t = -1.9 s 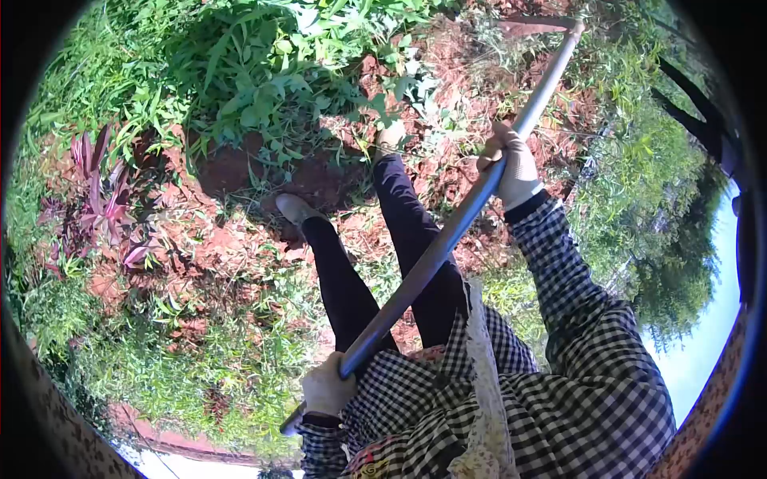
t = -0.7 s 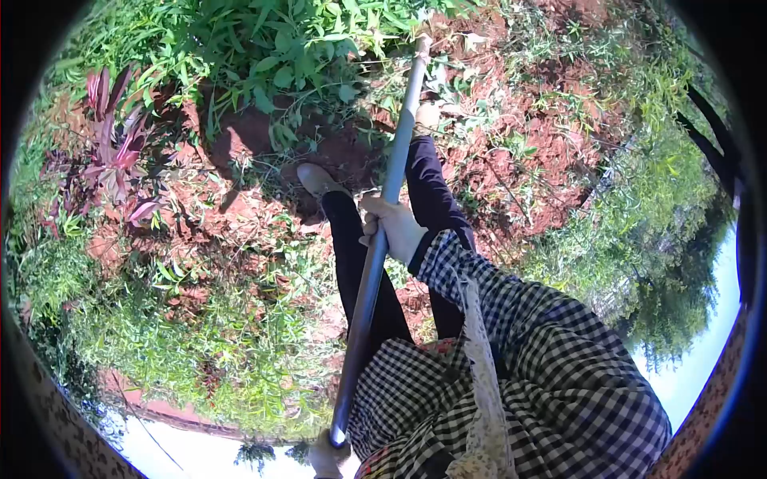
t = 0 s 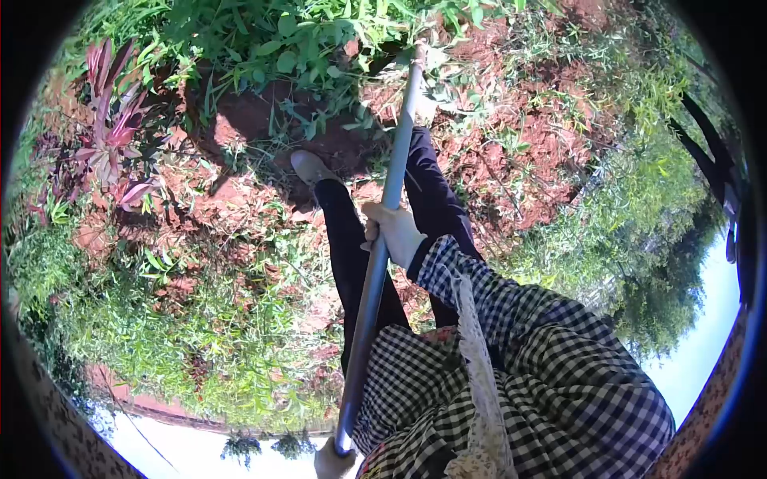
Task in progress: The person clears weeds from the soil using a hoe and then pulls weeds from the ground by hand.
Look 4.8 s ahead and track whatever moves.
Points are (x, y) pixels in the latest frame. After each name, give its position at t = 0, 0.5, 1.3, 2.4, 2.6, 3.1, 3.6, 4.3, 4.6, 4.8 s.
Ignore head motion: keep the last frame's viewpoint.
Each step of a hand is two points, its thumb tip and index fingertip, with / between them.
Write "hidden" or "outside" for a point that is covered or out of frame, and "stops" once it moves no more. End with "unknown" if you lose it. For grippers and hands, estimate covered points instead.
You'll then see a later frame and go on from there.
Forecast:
long-handled hoe: (391, 206) (500, 189) (402, 160) (394, 213) (458, 181) (453, 148) (468, 179) (334, 192) (309, 219) (346, 224)
left hand: (357, 446)/(334, 437) (338, 368)/(334, 360) (340, 386)/(330, 380) (345, 439)/(333, 437) (352, 374)/(344, 366) (357, 362)/(347, 354) (391, 422)/(369, 408) (369, 435)/(356, 426) (351, 438)/(341, 429) (339, 442)/(329, 433)
right hand: (367, 203)/(373, 215) (511, 137)/(515, 149) (386, 138)/(390, 150) (370, 215)/(375, 225) (453, 142)/(454, 156) (454, 99)/(457, 106) (448, 162)/(452, 175) (305, 197)/(315, 203) (281, 231)/(289, 237) (320, 226)/(328, 237)

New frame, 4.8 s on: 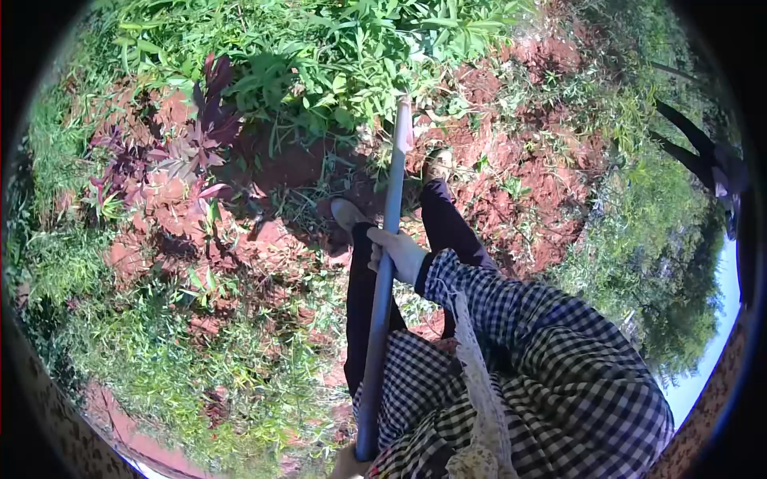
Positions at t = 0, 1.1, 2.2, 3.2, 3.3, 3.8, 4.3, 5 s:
long-handled hoe: (389, 234) (482, 157) (467, 137) (462, 132) (460, 132) (460, 132) (459, 132) (453, 134)
left hand: (374, 452)/(363, 447) (452, 150)/(448, 151) (432, 60)/(436, 34) (440, 49)/(437, 52) (447, 55)/(443, 58) (448, 83)/(444, 78) (422, 95)/(430, 72) (393, 73)/(381, 68)
right hand: (371, 232)/(377, 242) (488, 146)/(486, 144) (469, 123)/(461, 126) (460, 116)/(451, 119) (458, 117)/(447, 120) (458, 117)/(447, 120) (459, 117)/(451, 121) (454, 117)/(441, 121)

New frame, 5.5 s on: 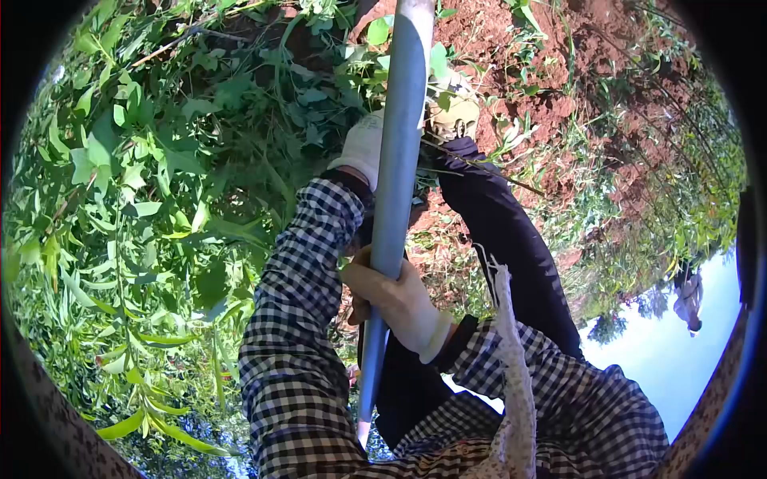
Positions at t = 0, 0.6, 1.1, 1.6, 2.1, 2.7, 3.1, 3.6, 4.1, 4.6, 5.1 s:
long-handled hoe: (393, 204) (393, 201) (396, 217) (396, 218) (394, 221) (398, 221) (395, 230) (390, 245) (383, 253) (374, 257) (377, 258)
bunch of leafy green weeds: hidden hidden hidden (307, 214) (307, 214) (333, 251) (349, 252) (341, 264) (350, 267) (351, 266) (361, 245)
left hand: (397, 122)/(385, 110) (277, 121)/(265, 131) (413, 106)/(395, 99) (299, 150)/(290, 160) (261, 170)/(260, 172) (341, 199)/(337, 196) (347, 212)/(342, 209) (335, 228)/(333, 224) (332, 214)/(328, 208) (331, 225)/(316, 222) (333, 217)/(333, 217)
right hand: (345, 269)/(352, 270) (344, 271)/(353, 275) (347, 272)/(354, 277) (351, 268)/(355, 271) (349, 267)/(356, 273) (357, 266)/(363, 265) (354, 265)/(363, 266) (357, 266)/(364, 274) (357, 265)/(367, 278) (353, 264)/(371, 274) (359, 256)/(372, 270)

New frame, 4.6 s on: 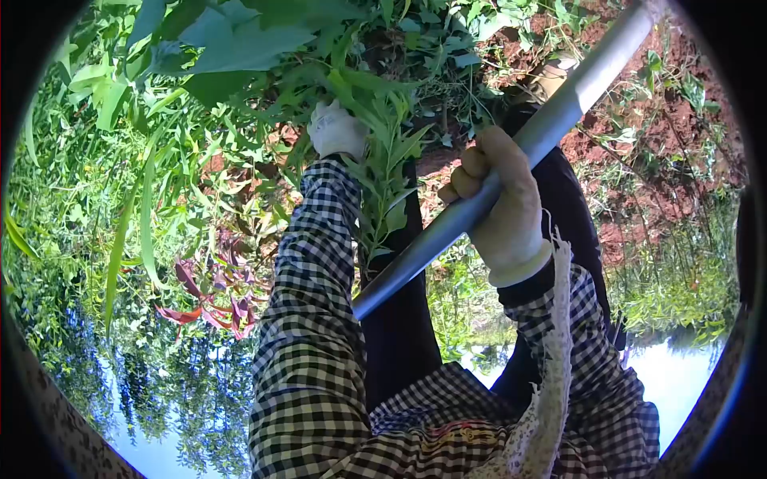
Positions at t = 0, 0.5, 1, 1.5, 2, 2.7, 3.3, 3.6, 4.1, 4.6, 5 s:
long-handled hoe: (533, 141) (521, 147) (508, 141) (537, 136) (563, 136) (580, 161) (521, 176) (462, 220) (504, 309) (418, 253) (573, 321)
bunch of leafy green weeds: (386, 162) (388, 150) (368, 134) (389, 111) (384, 249) (328, 342) hidden hidden hidden hidden hidden
left hand: (361, 112)/(342, 102) (353, 111)/(350, 112) (342, 140)/(329, 126) (381, 39)/(376, 22) (422, 162)/(429, 150) (372, 394)/(335, 375) (375, 354)/(361, 344) (368, 393)/(358, 384) (339, 383)/(336, 376) (361, 414)/(351, 409) (376, 401)/(376, 383)
right hand: (494, 135)/(498, 162) (487, 133)/(493, 160) (472, 126)/(476, 144) (491, 128)/(486, 151) (514, 136)/(500, 159) (559, 131)/(550, 161) (532, 136)/(530, 159) (424, 240)/(427, 244) (485, 312)/(485, 322) (383, 245)/(392, 253) (587, 277)/(577, 288)

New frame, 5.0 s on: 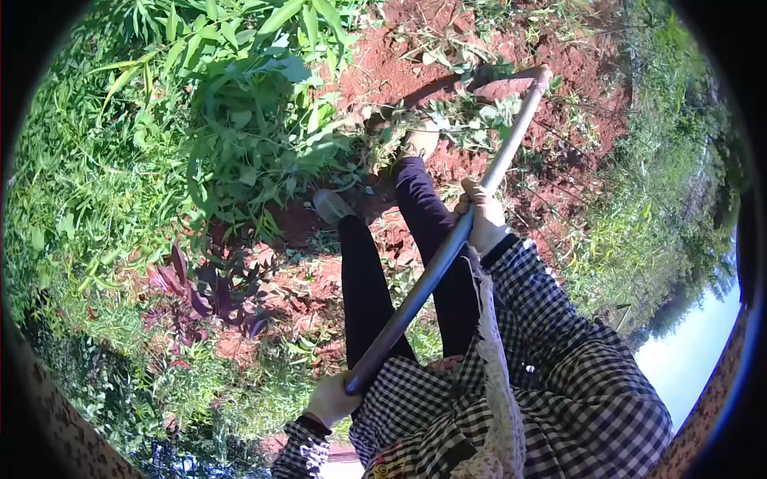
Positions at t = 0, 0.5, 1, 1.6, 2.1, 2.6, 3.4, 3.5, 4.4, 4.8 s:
long-handled hoe: (477, 210) (354, 198) (418, 188) (384, 225) (337, 281) (324, 281) (314, 307) (317, 300) (346, 258) (345, 279)
left hand: (360, 394)/(356, 380) (322, 385)/(314, 378) (352, 369)/(342, 360) (357, 408)/(347, 399) (369, 441)/(360, 436) (357, 426)/(351, 419) (368, 459)/(359, 457) (368, 456)/(360, 452) (368, 427)/(361, 419) (382, 447)/(372, 440)
right hand: (467, 179)/(466, 190) (341, 189)/(346, 197) (395, 170)/(397, 178) (361, 211)/(366, 219) (320, 270)/(328, 274) (311, 262)/(318, 267) (295, 314)/(303, 321) (300, 304)/(309, 312) (327, 253)/(334, 257) (326, 279)/(336, 283)

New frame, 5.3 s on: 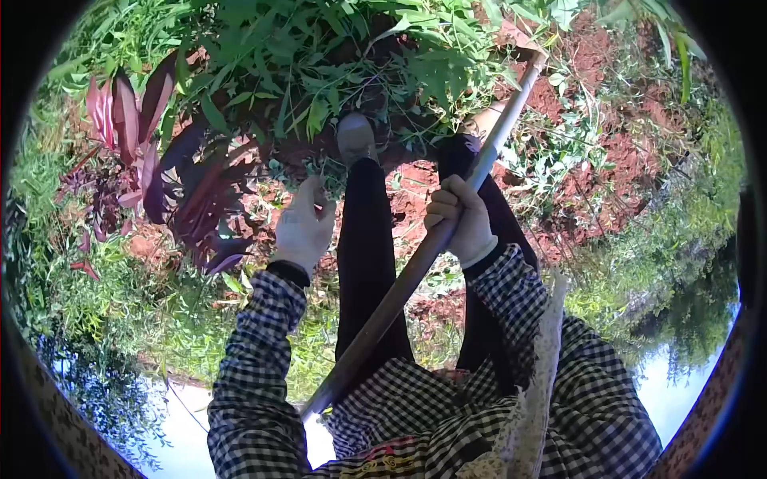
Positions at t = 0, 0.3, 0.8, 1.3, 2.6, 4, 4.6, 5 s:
long-handled hoe: (470, 192) (457, 165) (453, 169) (449, 173) (443, 167) (463, 170) (542, 201) (300, 158)
left hand: (332, 205)/(321, 188) (361, 75)/(366, 56) (360, 83)/(359, 82) (302, 217)/(298, 215) (391, 97)/(391, 100) (334, 332)/(328, 314) (299, 424)/(293, 406) (217, 437)/(210, 430)
right hand: (455, 178)/(461, 193) (425, 176)/(435, 194) unknown

